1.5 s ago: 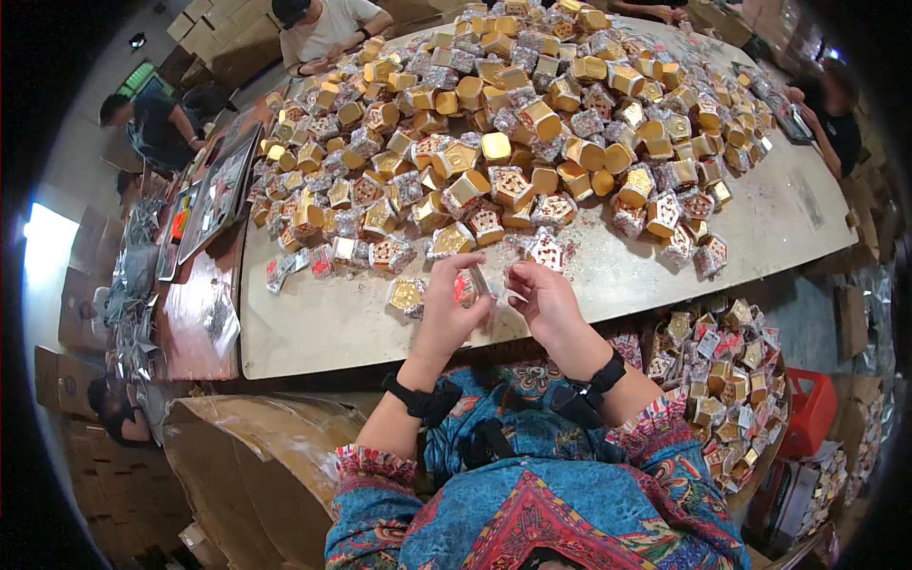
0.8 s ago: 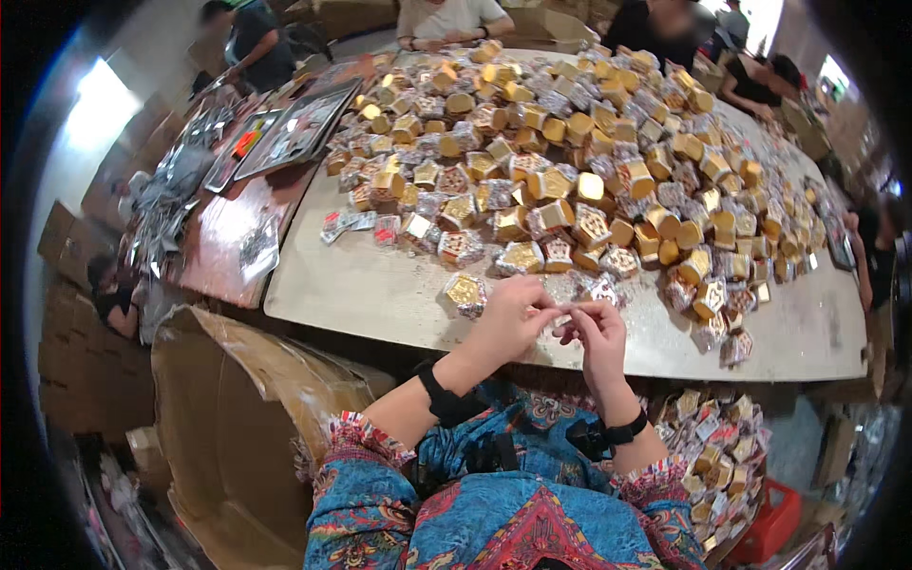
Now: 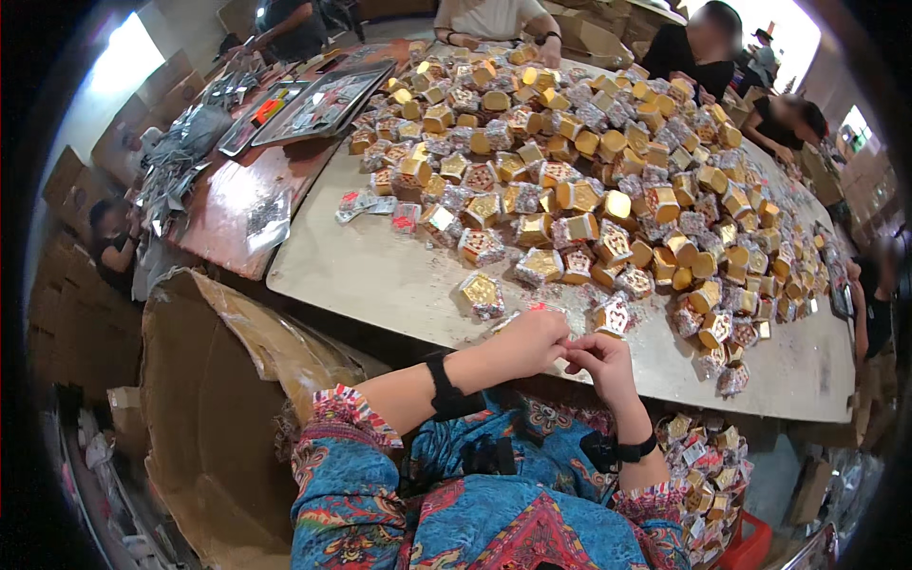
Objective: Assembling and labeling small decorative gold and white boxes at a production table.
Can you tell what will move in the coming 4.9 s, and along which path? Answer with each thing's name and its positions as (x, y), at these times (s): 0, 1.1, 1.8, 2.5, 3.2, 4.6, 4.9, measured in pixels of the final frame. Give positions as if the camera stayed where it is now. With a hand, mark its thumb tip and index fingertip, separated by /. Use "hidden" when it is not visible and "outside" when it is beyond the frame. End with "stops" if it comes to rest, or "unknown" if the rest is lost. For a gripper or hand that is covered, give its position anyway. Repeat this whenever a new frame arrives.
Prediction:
gold house-shaped box with glitter roof: (480, 245) hidden (540, 270) (543, 272) (549, 277) (543, 287) (549, 279)
left hand: (561, 350)/(562, 344) (500, 262)/(500, 233) (537, 294)/(536, 247) (538, 297)/(541, 252) (534, 294)/(548, 257) (537, 305)/(542, 266) (537, 296)/(548, 255)
right hand: (569, 354)/(568, 353) (577, 330)/(581, 328) (571, 294)/(574, 289) (570, 297)/(575, 297) stops

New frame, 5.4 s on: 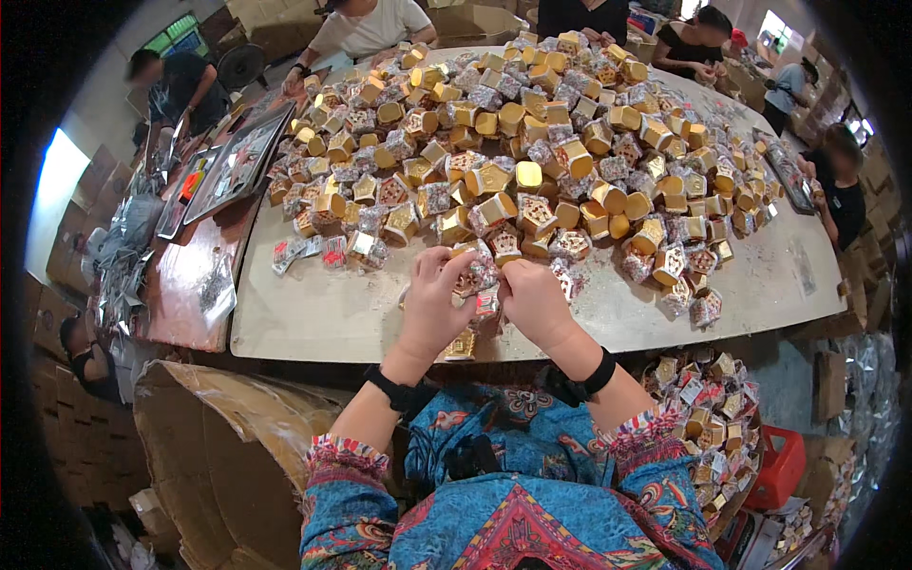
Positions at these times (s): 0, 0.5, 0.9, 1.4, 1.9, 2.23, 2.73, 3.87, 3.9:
red and white tag with barcode label: (484, 304) (476, 303) (477, 303) (477, 297) (478, 279) (473, 268) (504, 288) (517, 300) (517, 299)
gold house-shaped box with glitter roof: (472, 272) (460, 267) (459, 268) (459, 260) (422, 251) (389, 260) (433, 261) stops
left hand: (469, 296)/(471, 256) (462, 289)/(452, 247) (461, 288)/(454, 247) (460, 282)/(454, 238) (434, 270)/(414, 226) (404, 273)/(387, 238) (404, 260)/(396, 238) (229, 313)/(228, 308) (230, 314)/(229, 310)
right hand: (507, 285)/(506, 281) (499, 277)/(499, 275) (496, 274)/(501, 276) (496, 267)/(498, 261) (500, 309)/(494, 283) (499, 285)/(503, 252) (515, 318)/(529, 290) (526, 339)/(539, 310) (526, 339)/(538, 310)

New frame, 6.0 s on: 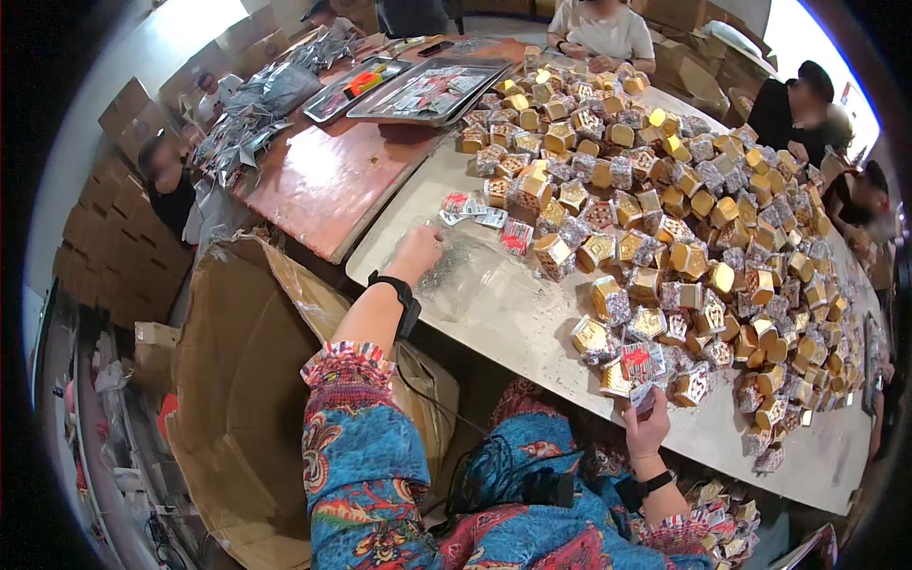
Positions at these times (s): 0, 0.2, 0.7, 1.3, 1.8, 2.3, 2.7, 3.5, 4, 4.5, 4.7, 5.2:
red and white tag with barcode label: (640, 365) (641, 364) (639, 364) (631, 360) (624, 354) (588, 340) stops
bunch of small metal pins: hidden hidden hidden hidden hidden hidden (668, 291) (721, 425) (733, 426) stops
left hand: (438, 255)/(440, 240) (428, 251)/(434, 237) (434, 259)/(432, 255) (433, 247)/(428, 242) (428, 241)/(422, 238) (441, 210)/(433, 205) (608, 271)/(605, 259) (709, 412)/(714, 402) (695, 378)/(696, 371) (667, 378)/(671, 371) (664, 376)/(667, 371) (629, 369)/(630, 366)
right hand: (632, 406)/(654, 388) (632, 406)/(654, 387) (631, 409)/(654, 388) (628, 406)/(650, 386) (629, 404)/(651, 381) (638, 412)/(665, 390) (661, 442)/(690, 421) (700, 449)/(717, 441) (717, 417)/(725, 412) (715, 413)/(714, 414) (716, 414)/(715, 417) (723, 417)/(723, 416)

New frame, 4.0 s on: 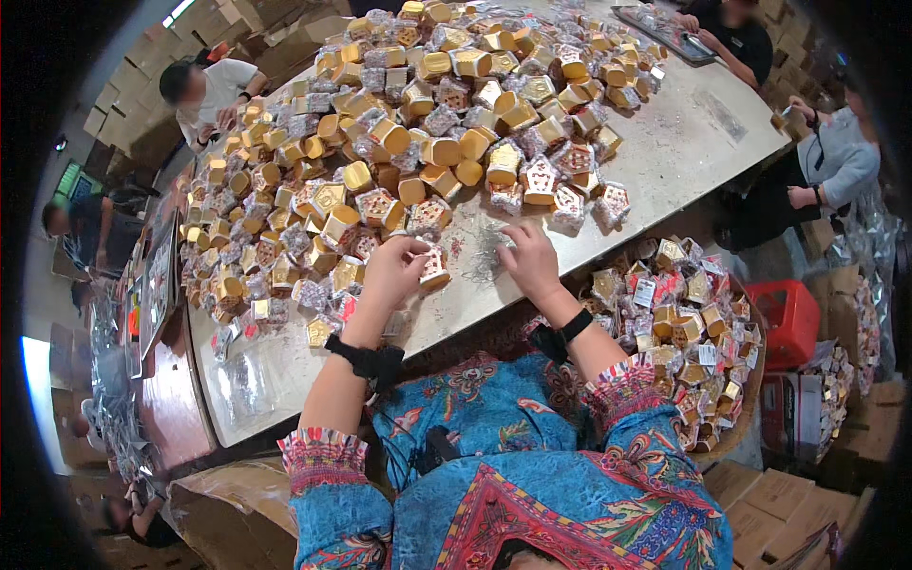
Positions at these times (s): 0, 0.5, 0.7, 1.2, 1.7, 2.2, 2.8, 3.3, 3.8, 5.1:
red and white tag with barcode label: (349, 308) (349, 308) (349, 308) (349, 308) (349, 308) (349, 308) (349, 308) (389, 314) (349, 314) (351, 313)
left hand: (426, 258)/(426, 250) (400, 289)/(398, 281) (394, 292)/(392, 286) (363, 322)/(362, 319) (374, 326)/(372, 321) (414, 327)/(408, 315) (395, 322)/(397, 313) (394, 335)/(395, 303) (409, 335)/(406, 334) (403, 346)/(406, 330)
right hand: (503, 246)/(506, 235) (506, 243)/(509, 244) (505, 244)/(509, 245) (510, 239)/(511, 239) (522, 238)/(523, 237) (456, 276)/(457, 272) (449, 296)/(450, 294) (429, 305)/(431, 305) (433, 325)/(436, 325) (419, 337)/(420, 344)

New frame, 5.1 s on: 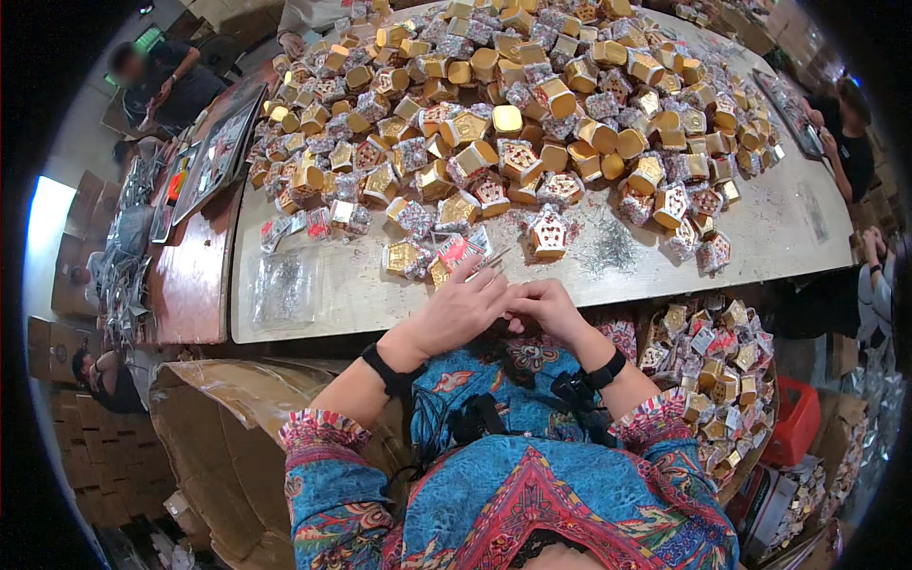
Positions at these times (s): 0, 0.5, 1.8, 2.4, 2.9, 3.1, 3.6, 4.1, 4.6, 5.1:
red and white tag with barcode label: (465, 252) (465, 253) (493, 249) (477, 253) (477, 255) (478, 255) (482, 249) (478, 254) (469, 242) (446, 238)
white-fronted gold house-shaped box: (546, 234) (546, 234) (481, 211) (470, 218) (472, 221) (474, 221) (469, 226) (459, 235) (419, 239) (384, 244)
left hand: (500, 305)/(510, 290) (505, 296)/(500, 294) (459, 234)/(484, 197) (453, 242)/(479, 209) (455, 241)/(484, 213) (455, 240)/(487, 213) (450, 246)/(479, 215) (446, 258)/(471, 225) (397, 255)/(399, 208) (492, 253)/(495, 244)
right hand: (509, 301)/(506, 308) (519, 302)/(516, 295) (511, 234)/(512, 229) (500, 232)/(504, 229) (499, 237)/(505, 234) (499, 238)/(506, 235) (502, 236)/(496, 233) (494, 246)/(497, 245) (605, 279)/(608, 274) (588, 297)/(598, 281)

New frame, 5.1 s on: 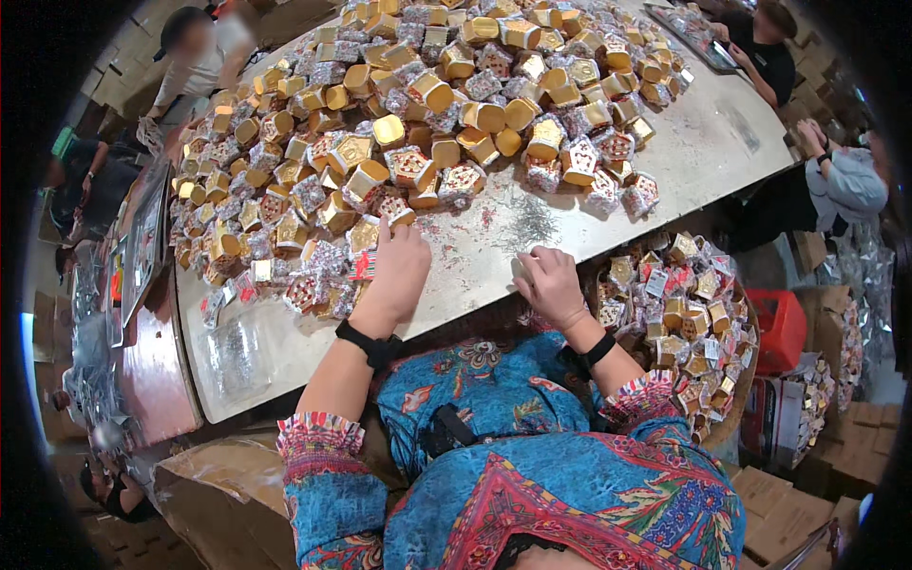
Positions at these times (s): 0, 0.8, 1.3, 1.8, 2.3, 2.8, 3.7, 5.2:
red and white tag with barcode label: (365, 265) (410, 252) (415, 251) (415, 250) (420, 251) (424, 267) (376, 273) (415, 280)
left hand: (412, 266)/(412, 256) (415, 264)/(414, 228) (418, 264)/(415, 227) (421, 263)/(416, 223) (418, 270)/(413, 228) (412, 267)/(408, 268) (431, 311)/(427, 293) (404, 188)/(393, 181)
right hand: (522, 279)/(526, 260) (524, 291)/(524, 287) (530, 243)/(532, 243) (485, 217)/(484, 222) (451, 226)/(448, 230) (441, 248)/(435, 248) (444, 303)/(442, 304) (449, 269)/(446, 273)

